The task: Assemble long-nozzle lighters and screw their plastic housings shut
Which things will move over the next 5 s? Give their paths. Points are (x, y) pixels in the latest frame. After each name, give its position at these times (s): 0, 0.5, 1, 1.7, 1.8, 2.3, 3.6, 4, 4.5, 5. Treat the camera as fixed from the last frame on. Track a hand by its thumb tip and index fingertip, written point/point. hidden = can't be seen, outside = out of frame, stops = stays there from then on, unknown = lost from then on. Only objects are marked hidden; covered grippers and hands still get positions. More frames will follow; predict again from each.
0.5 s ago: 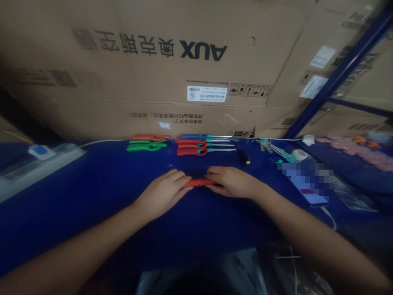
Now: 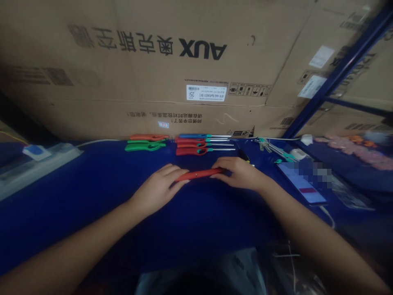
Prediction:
red long-nozzle lighter body: (198, 175) (197, 173) (195, 182) (195, 177) (194, 177) (191, 170) (196, 180) (196, 181) (201, 179) (201, 182)
red housing cover: (197, 174) (197, 171) (194, 181) (194, 176) (194, 175) (190, 169) (195, 180) (195, 180) (200, 178) (199, 181)
teal nozzle collar: hidden hidden (246, 171) (236, 162) (235, 161) (229, 157) (215, 173) (216, 174) (222, 173) (222, 178)
left hand: (188, 181)/(191, 174) (187, 177)/(188, 172) (191, 188)/(192, 185) (188, 183)/(188, 183) (188, 184)/(190, 181) (182, 177)/(185, 170) (191, 188)/(193, 181) (192, 188)/(193, 180) (189, 186)/(192, 178) (186, 189)/(192, 179)
right hand: (212, 178)/(211, 174) (214, 172)/(216, 172) (206, 187)/(198, 178) (214, 176)/(210, 175) (212, 176)/(209, 176) (226, 164)/(223, 156) (214, 176)/(213, 176) (215, 175)/(214, 175) (218, 181)/(221, 174) (238, 157)/(240, 145)

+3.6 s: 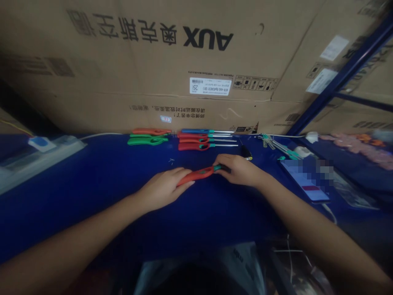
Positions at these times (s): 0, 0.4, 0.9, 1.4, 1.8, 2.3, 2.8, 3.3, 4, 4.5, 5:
red long-nozzle lighter body: (198, 175) (198, 176) (203, 174) (203, 177) (210, 188) (206, 189) (209, 185) stops
red housing cover: (196, 175) (197, 175) (202, 174) (201, 176) (208, 186) (205, 188) (208, 184) stops
black and yellow screwdriver: (246, 152) (246, 152) (246, 152) (245, 148) (234, 144) (201, 165) (226, 145) (220, 153) (220, 154) (220, 154) (209, 143)
teal nozzle collar: (217, 168) (218, 169) (224, 169) (224, 173) (231, 183) (231, 180) (230, 176) hidden hidden hidden hidden
left hand: (192, 182)/(195, 176) (193, 183)/(194, 175) (191, 181)/(193, 173) (188, 183)/(194, 174) (193, 193)/(201, 185) (197, 198)/(202, 186) (200, 197)/(203, 183) (196, 181)/(195, 174) (194, 182)/(196, 183) stops
right hand: (216, 171)/(215, 171) (217, 171)/(216, 170) (220, 176)/(223, 170) (240, 153)/(243, 141) (224, 143)/(221, 142) (194, 165)/(193, 162) (226, 132)/(224, 143) (218, 138)/(217, 151) (217, 140)/(217, 154) (213, 143)/(214, 153) (200, 159)/(203, 126)

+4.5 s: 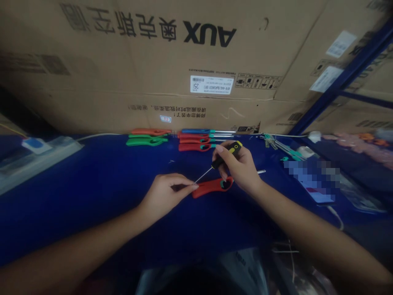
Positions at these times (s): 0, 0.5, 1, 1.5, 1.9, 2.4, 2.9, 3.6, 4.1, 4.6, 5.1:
black and yellow screwdriver: (224, 157) (213, 146) (214, 152) (209, 159) (209, 161) (215, 166) (206, 161) (207, 161) (206, 169) (205, 165) (207, 168)
left hand: (196, 187)/(197, 189) (197, 187)/(196, 187) (200, 202)/(202, 181) (197, 198)/(201, 182) (198, 199)/(202, 184) (199, 198)/(203, 185) (199, 198)/(204, 186) stops
right hand: (216, 145)/(217, 155) (202, 161)/(206, 126) (204, 168)/(210, 138) (202, 175)/(204, 145) (203, 175)/(200, 150) (205, 170)/(201, 149) (207, 169)/(195, 148) (204, 171)/(196, 148) (208, 169)/(194, 149) (206, 169)/(195, 149) (207, 167)/(196, 152)

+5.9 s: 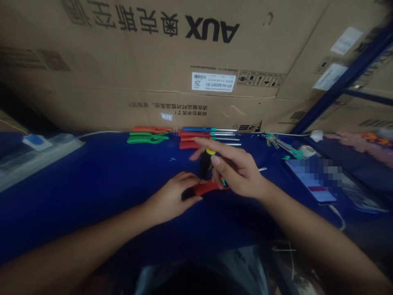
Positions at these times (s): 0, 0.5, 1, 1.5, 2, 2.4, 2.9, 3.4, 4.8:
red long-nozzle lighter body: (208, 188) (208, 188) (210, 186) (211, 187) (211, 186) (209, 187) (206, 188) (182, 179) (188, 175)
red housing cover: (208, 187) (207, 187) (210, 185) (210, 186) (210, 186) (209, 186) (204, 187) (180, 179) (186, 175)
black and yellow screwdriver: (206, 161) (213, 168) (206, 159) (212, 162) (209, 164) (205, 161) (226, 137) (254, 136) (258, 156)
teal nozzle collar: hidden hidden hidden hidden hidden hidden (232, 181) (205, 177) (211, 168)
left hand: (201, 197)/(207, 186) (201, 196)/(206, 184) (201, 196)/(207, 184) (201, 196)/(206, 185) (200, 197)/(206, 184) (201, 196)/(205, 184) (186, 199)/(200, 186) (175, 184)/(170, 183) (184, 184)/(184, 171)
right hand: (213, 164)/(196, 150) (207, 169)/(197, 154) (208, 163)/(194, 146) (208, 168)/(199, 152) (213, 167)/(198, 148) (209, 164)/(193, 152) (218, 144)/(221, 129) (250, 139)/(247, 136) (212, 171)/(208, 168)

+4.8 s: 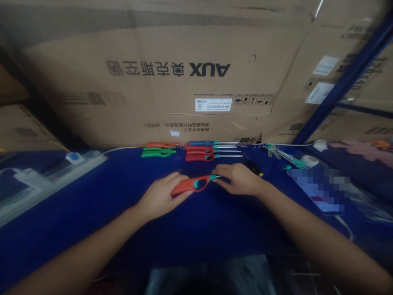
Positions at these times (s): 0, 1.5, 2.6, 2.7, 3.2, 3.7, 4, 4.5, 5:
red long-nozzle lighter body: (193, 184) (203, 155) stops
red housing cover: (191, 184) (203, 154) (201, 157) stops
teal nozzle collar: (213, 178) (219, 154) stops
orange-red housing half with black end: (161, 145) (161, 145) (172, 146) (172, 146) (191, 164) (225, 195) (207, 186) stops
orange-red housing half: hidden hidden hidden hidden hidden (227, 198) (207, 191) (206, 186) (215, 203)
left hand: (189, 192)/(189, 181) (197, 153)/(200, 148) (167, 150)/(168, 146) (169, 148)/(169, 146) (186, 157)/(185, 159) (221, 203)/(223, 192) (201, 194)/(205, 178) (199, 191)/(200, 178) (198, 190)/(200, 177)
right hand: (215, 181)/(211, 178) (240, 164)/(243, 157) (230, 159)/(229, 159) (230, 159)/(228, 160) (224, 160)/(219, 161) (228, 189)/(225, 192) (221, 205)/(219, 196) (221, 182)/(221, 183) (224, 192)/(228, 194)

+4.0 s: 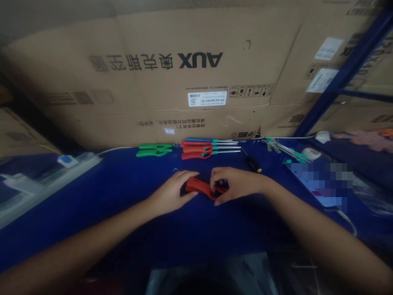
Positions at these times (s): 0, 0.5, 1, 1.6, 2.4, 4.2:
orange-red housing half: (203, 189) (202, 185) (211, 201) (209, 200) (209, 197) (208, 197)
left hand: (197, 193)/(201, 176) (195, 190)/(196, 176) (194, 189)/(196, 176) (196, 199)/(204, 189) (195, 194)/(200, 190) (193, 205)/(198, 196)
right hand: (216, 204)/(215, 195) (217, 180)/(217, 181) (221, 190)/(225, 192) (217, 192)/(228, 190) (255, 167)/(250, 156) (279, 150)/(284, 146)

